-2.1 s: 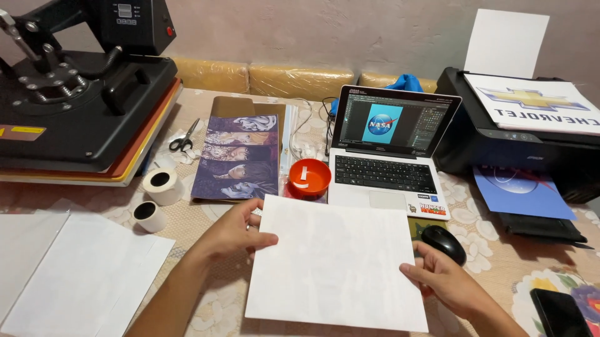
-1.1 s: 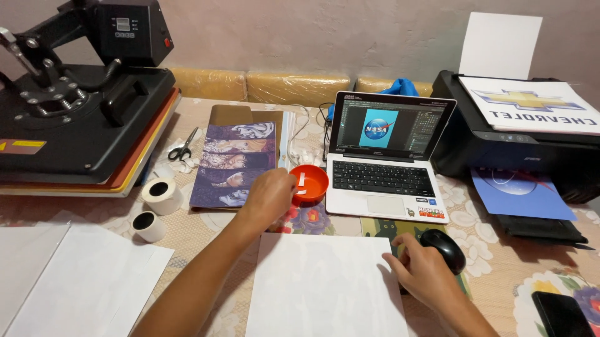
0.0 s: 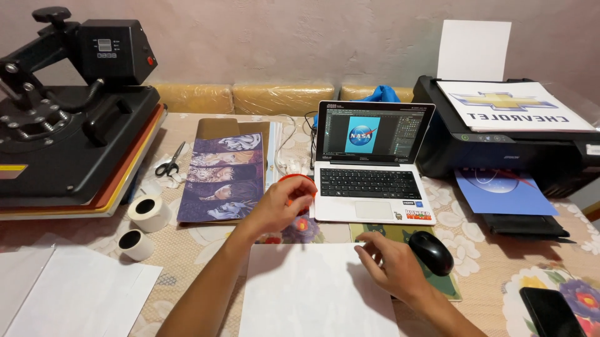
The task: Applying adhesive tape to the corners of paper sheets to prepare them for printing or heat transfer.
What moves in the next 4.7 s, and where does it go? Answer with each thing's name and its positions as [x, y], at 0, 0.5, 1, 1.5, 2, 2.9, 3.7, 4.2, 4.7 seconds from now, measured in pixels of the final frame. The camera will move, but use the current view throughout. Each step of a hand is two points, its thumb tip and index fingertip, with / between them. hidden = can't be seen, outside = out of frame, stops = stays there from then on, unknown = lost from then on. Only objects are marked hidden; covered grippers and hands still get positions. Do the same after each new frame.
small white tape strip: hidden [331, 221] [346, 246] [346, 249] [344, 249] [341, 263] [340, 260] [362, 243] [354, 241]
left hand: [308, 198]/[315, 196] [326, 226]/[325, 212] [345, 258]/[343, 257] [342, 256]/[344, 259] [341, 255]/[344, 253] [276, 160]/[276, 163] [328, 255]/[329, 230] [331, 280]/[323, 243] [333, 279]/[324, 241]
right hand: [358, 251]/[358, 242] [345, 222]/[340, 221] [354, 256]/[353, 245] [357, 258]/[350, 247] [342, 264]/[347, 249] [347, 260]/[349, 254] [344, 255]/[346, 241] [375, 228]/[364, 231] [365, 233]/[357, 225]

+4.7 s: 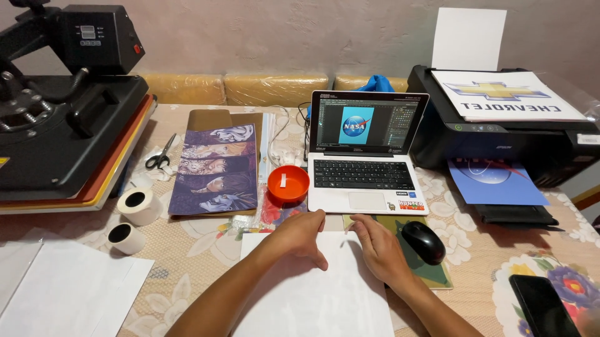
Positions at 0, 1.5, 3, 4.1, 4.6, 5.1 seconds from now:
small white tape strip: [347, 232] [319, 224] [321, 233] [318, 234] [321, 236] hidden
left hand: [325, 271]/[317, 233] [321, 253]/[311, 230] [322, 253]/[314, 230] [320, 253]/[314, 234] [323, 256]/[314, 236] [314, 254]/[305, 229]
right hand: [358, 224]/[350, 217] [328, 221]/[321, 221] [331, 238]/[319, 226] [325, 234]/[320, 216] [328, 239]/[316, 228] [326, 238]/[324, 225]

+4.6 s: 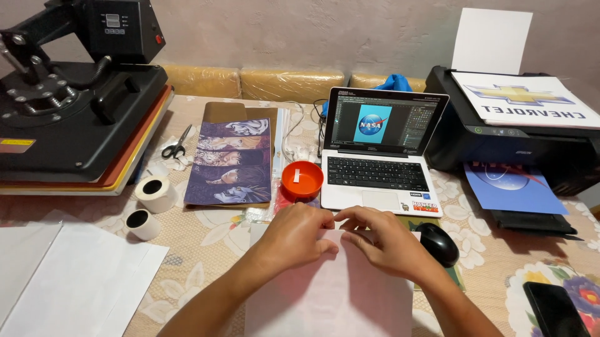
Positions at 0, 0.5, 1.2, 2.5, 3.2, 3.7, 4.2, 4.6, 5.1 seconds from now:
white paper sheet with pink tint: [329, 286] [332, 283] [346, 261] [343, 286] stops
small white tape strip: [296, 175] [296, 175] [296, 175] [296, 175] [320, 193] [338, 207] [361, 216] [365, 225] [370, 230]
left hand: [338, 252]/[330, 233] [330, 249]/[322, 225] [304, 231]/[307, 203] [293, 194]/[289, 191] [306, 174]/[311, 168] [332, 202]/[334, 184] [352, 228]/[348, 208] [358, 237]/[346, 214] [359, 238]/[340, 215]
right hand: [345, 235]/[334, 224] [343, 235]/[341, 222] [384, 225]/[377, 217] [341, 234]/[333, 233] [339, 234]/[334, 231] [350, 213]/[348, 203] [380, 210]/[369, 214] [389, 221]/[373, 222] [394, 228]/[376, 225]

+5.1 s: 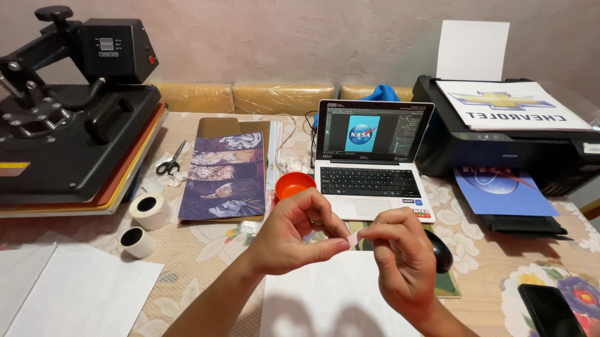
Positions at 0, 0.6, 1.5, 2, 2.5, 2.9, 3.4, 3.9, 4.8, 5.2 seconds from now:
small white tape strip: [353, 240] [354, 241] [355, 244] [354, 244] [360, 241] [381, 237] [359, 253] [355, 254] [349, 239] [339, 226]
left hand: [345, 247]/[326, 226] [348, 248]/[325, 229] [351, 251]/[319, 234] [350, 251]/[317, 231] [344, 249]/[318, 232] [288, 157]/[286, 152] [301, 159]/[307, 158] [328, 288]/[322, 251] [319, 270]/[309, 250] [303, 259]/[302, 247]
right hand: [379, 236]/[362, 234] [358, 247]/[362, 235] [363, 248]/[361, 240] [359, 254]/[359, 242] [378, 241]/[375, 234] [390, 234]/[381, 240] [363, 252]/[364, 240] [360, 250]/[359, 242] [357, 235]/[352, 231] [343, 218]/[337, 221]

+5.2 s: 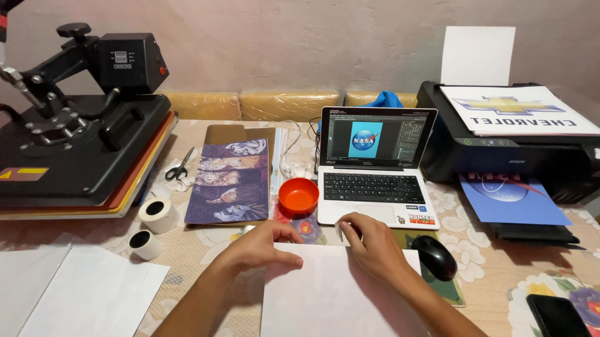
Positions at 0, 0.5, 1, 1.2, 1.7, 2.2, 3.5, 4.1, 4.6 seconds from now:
white paper sheet with pink tint: [339, 295] [332, 297] [333, 296] [332, 297] [332, 294] [332, 291] [333, 293] [331, 266] [314, 226]
small white tape strip: [340, 233] [312, 238] [313, 238] [312, 238] [310, 243] hidden hidden hidden hidden
left hand: [304, 266]/[303, 253] [296, 251]/[293, 243] [301, 253]/[293, 243] [301, 254]/[293, 243] [296, 253]/[290, 242] [296, 253]/[293, 233] [298, 253]/[293, 237] [287, 271]/[298, 251] [268, 230]/[278, 223]
right hand: [344, 225]/[339, 227] [315, 233]/[312, 242] [318, 236]/[315, 245] [317, 236]/[314, 245] [312, 249]/[307, 231] [309, 250]/[301, 231] [309, 248]/[304, 237] [336, 208]/[329, 194] [373, 187]/[372, 171]

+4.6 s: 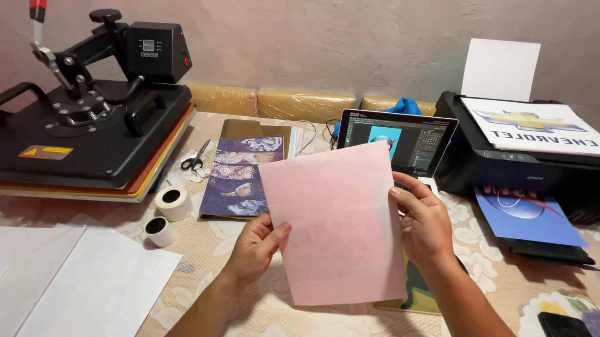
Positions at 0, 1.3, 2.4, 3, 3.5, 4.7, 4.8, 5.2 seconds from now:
white paper sheet with pink tint: [336, 225] [308, 215] [226, 233] [129, 314] [118, 319] [97, 309] [97, 309] [92, 307]
paper pack in clear plastic sleeve: [29, 270] [29, 270] [29, 270] [29, 270] [29, 270] outside outside outside
left hand: [287, 226]/[297, 220] [262, 201]/[263, 186] [179, 240]/[163, 224] outside/[71, 334] outside outside outside outside
right hand: [394, 192]/[394, 176] [367, 235]/[365, 221] [339, 277]/[331, 258] [258, 333]/[249, 295] outside/[170, 318] [164, 318]/[162, 302] [163, 315]/[167, 295] [147, 320]/[150, 286]

